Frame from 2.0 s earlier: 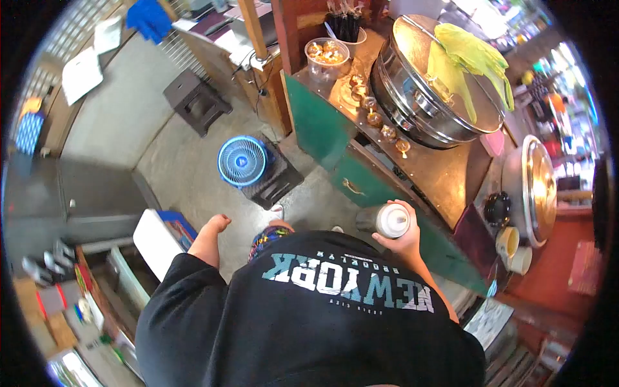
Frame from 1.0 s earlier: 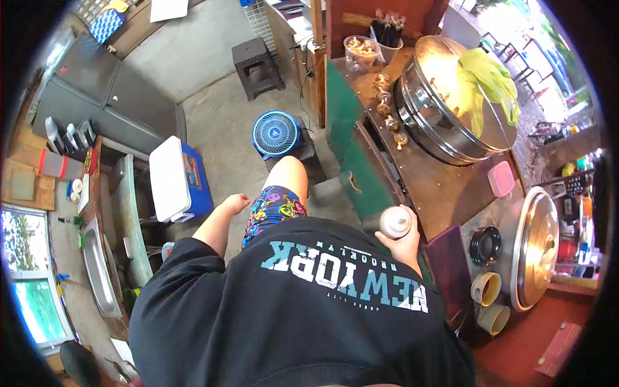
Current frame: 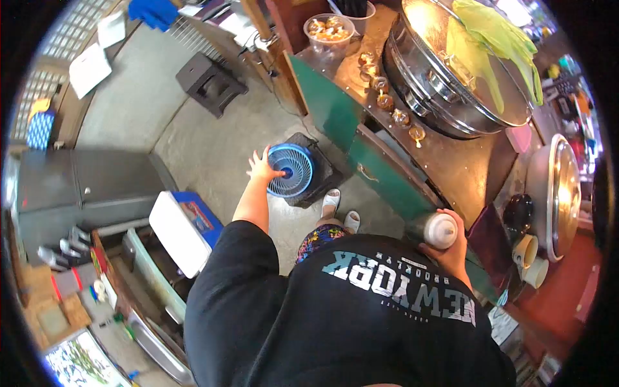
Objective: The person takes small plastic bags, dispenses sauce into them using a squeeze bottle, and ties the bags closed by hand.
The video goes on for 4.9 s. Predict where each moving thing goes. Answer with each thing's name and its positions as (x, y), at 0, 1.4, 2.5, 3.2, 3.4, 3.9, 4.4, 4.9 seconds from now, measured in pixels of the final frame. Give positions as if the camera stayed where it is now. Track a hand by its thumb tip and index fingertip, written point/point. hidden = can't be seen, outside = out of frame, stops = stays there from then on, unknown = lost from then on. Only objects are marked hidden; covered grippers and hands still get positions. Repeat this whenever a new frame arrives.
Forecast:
squeeze bottle of dark sauce: (432, 230) (536, 169) (533, 178) (533, 178) (533, 178) (533, 178) (530, 173) (527, 252)
left hand: (283, 177)/(268, 146) (359, 180)/(355, 174) (429, 185)/(423, 186) (413, 214)/(406, 210) (421, 216)/(417, 211) (433, 193)/(428, 189) (408, 203)/(403, 201) (416, 214)/(411, 209)
right hand: (422, 244)/(447, 210) (524, 159)/(542, 170) unknown

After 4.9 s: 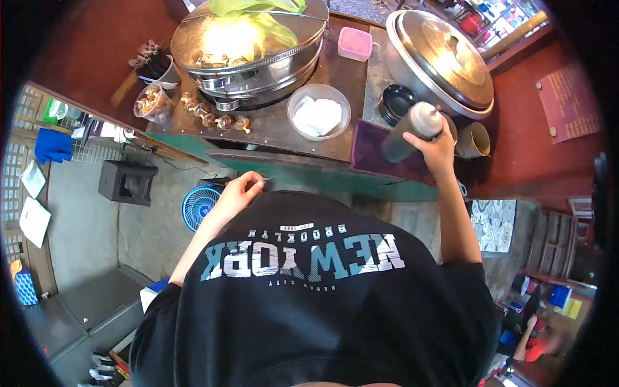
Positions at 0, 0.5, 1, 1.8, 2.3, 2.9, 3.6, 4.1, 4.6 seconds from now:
squeeze bottle of dark sauce: (412, 132) (422, 140) stops
clear round tub of plastic bags: (318, 112) (318, 112) (318, 112) (319, 108) (330, 95) stops
left hand: (263, 184)/(261, 183) (251, 225)/(254, 226) (262, 198)/(258, 205) (251, 186)/(251, 191) (224, 216)/(229, 226) (213, 181)/(213, 192) (198, 199)/(185, 178) (204, 214)/(192, 184) (205, 215)/(192, 186)
right hand: (407, 134)/(428, 113) (421, 163)/(439, 150) (373, 229)/(372, 233) (329, 139)/(334, 132) (341, 135)/(341, 126) (366, 162)/(369, 156) (343, 145)/(344, 134) (341, 124)/(343, 104) (332, 122)/(335, 118)

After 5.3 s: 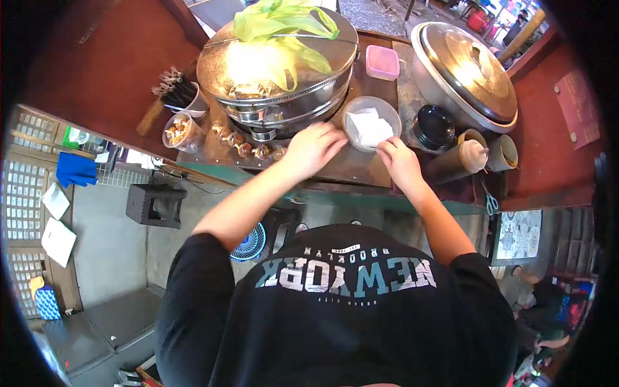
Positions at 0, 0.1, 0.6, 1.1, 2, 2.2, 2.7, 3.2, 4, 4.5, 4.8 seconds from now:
clear round tub of plastic bags: (371, 124) (377, 125) (388, 123) (397, 100) (391, 103) (391, 103) (375, 97) (382, 98) stops
small narrow clear plastic bag: hidden hidden hidden (386, 92) (366, 121) (348, 139) (314, 186) (349, 174) (359, 162) (378, 185) (375, 186)
left hand: (343, 144)/(342, 138) (366, 121)/(361, 118) (377, 113)/(374, 109) (388, 89)/(386, 80) (366, 104)/(364, 94) (349, 123)/(351, 114) (313, 173)/(317, 161) (335, 186)/(336, 176) (356, 130)/(362, 131) (392, 147)/(394, 144) (392, 147)/(390, 142)
right hand: (380, 152)/(382, 149) (381, 152)/(382, 149) (387, 147)/(388, 144) (400, 127)/(405, 114) (384, 163)/(385, 155) (381, 154)/(377, 145) (391, 92)/(387, 81) (360, 170)/(361, 170) (397, 203)/(401, 199) (441, 159)/(476, 157) (438, 165)/(474, 150)

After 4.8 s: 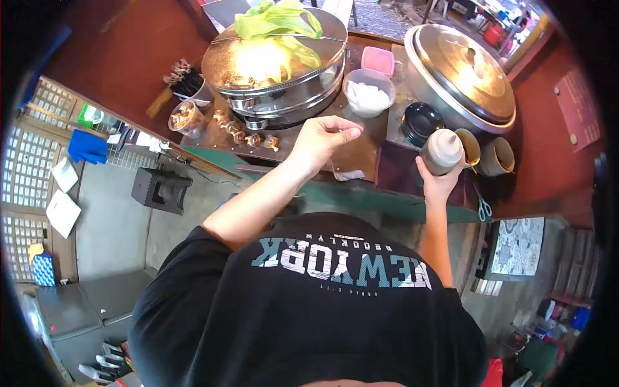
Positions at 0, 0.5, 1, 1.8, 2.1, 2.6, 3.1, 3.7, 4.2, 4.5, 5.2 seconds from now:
squeeze bottle of dark sauce: (442, 153) (386, 162) (379, 160) (378, 159) (381, 158) (381, 158) (382, 159) (410, 145) (433, 110) (438, 90) (451, 40)
small narrow clear plastic bag: (341, 168) (335, 150) (339, 145) (353, 147) (359, 143) (357, 144) (353, 139) (367, 132) (372, 114) (367, 131) (379, 127)
left hand: (358, 132)/(359, 128) (350, 128)/(348, 125) (349, 136)/(348, 130) (355, 148)/(359, 137) (357, 153)/(368, 140) (357, 149)/(365, 139) (356, 144)/(360, 132) (376, 142)/(379, 132) (386, 121)/(384, 108) (392, 111)/(385, 100) (404, 94)/(404, 90)
right hand: (417, 157)/(457, 145) (374, 181)/(400, 139) (371, 182)/(392, 137) (375, 181)/(390, 138) (379, 179)/(393, 137) (381, 179)/(392, 137) (382, 181)/(393, 137) (419, 168)/(415, 122) (454, 126)/(420, 77) (462, 102)/(413, 60) (454, 41)/(411, 29)

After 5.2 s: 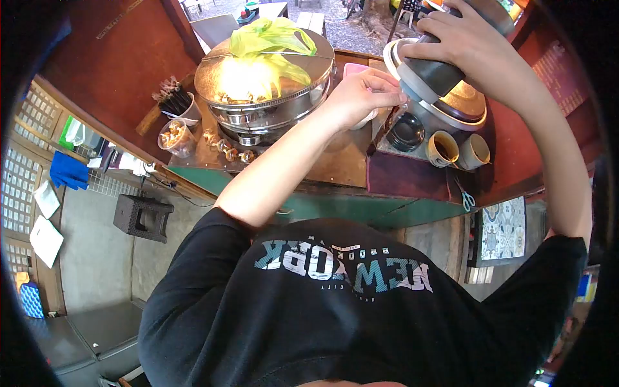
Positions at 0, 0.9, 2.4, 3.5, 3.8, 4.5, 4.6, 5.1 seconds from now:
squeeze bottle of dark sauce: (445, 58) (446, 52) (442, 117) (424, 157) (429, 154) stops
small narrow clear plastic bag: (383, 131) (379, 128) (382, 138) (376, 147) (372, 149) (358, 151) (356, 152) (354, 146)
left hand: (404, 101)/(401, 99) (404, 93)/(399, 93) (400, 121)/(394, 118) (378, 135)/(378, 130) (373, 140)/(374, 135) (364, 134)/(362, 130) stops
right hand: (447, 59)/(414, 50) (448, 54)/(413, 46) (454, 125)/(437, 93) (411, 161)/(450, 153) (386, 147)/(392, 137) (369, 131)/(369, 125) (368, 134)/(367, 125) (363, 136)/(358, 130)

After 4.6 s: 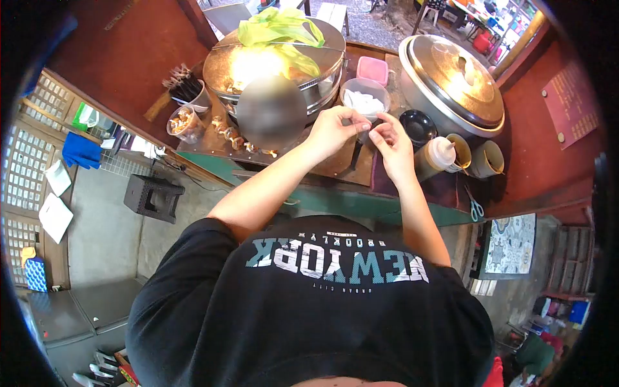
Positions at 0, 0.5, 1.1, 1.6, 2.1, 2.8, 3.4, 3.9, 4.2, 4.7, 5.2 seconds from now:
small narrow clear plastic bag: (358, 150) (356, 144) (351, 147) (344, 147) (349, 154) (343, 149) (336, 151) (330, 146) (335, 149) (338, 160) (354, 139)
left hand: (367, 128)/(366, 125) (364, 130)/(367, 123) (353, 113)/(358, 111) (354, 115)/(356, 112) (348, 109)/(350, 105) (342, 115)/(347, 110) (345, 108)/(342, 103) (334, 99)/(336, 92) (348, 126)/(345, 101) (355, 145)/(351, 140) (359, 148)/(356, 139)
right hand: (371, 132)/(372, 123) (366, 134)/(362, 127) (356, 129)/(353, 127) (358, 127)/(351, 123) (346, 128)/(345, 123) (344, 124)/(339, 117) (339, 120)/(339, 115) (337, 122)/(335, 117) (348, 127)/(348, 127) (358, 123)/(360, 125) (368, 117)/(364, 119)

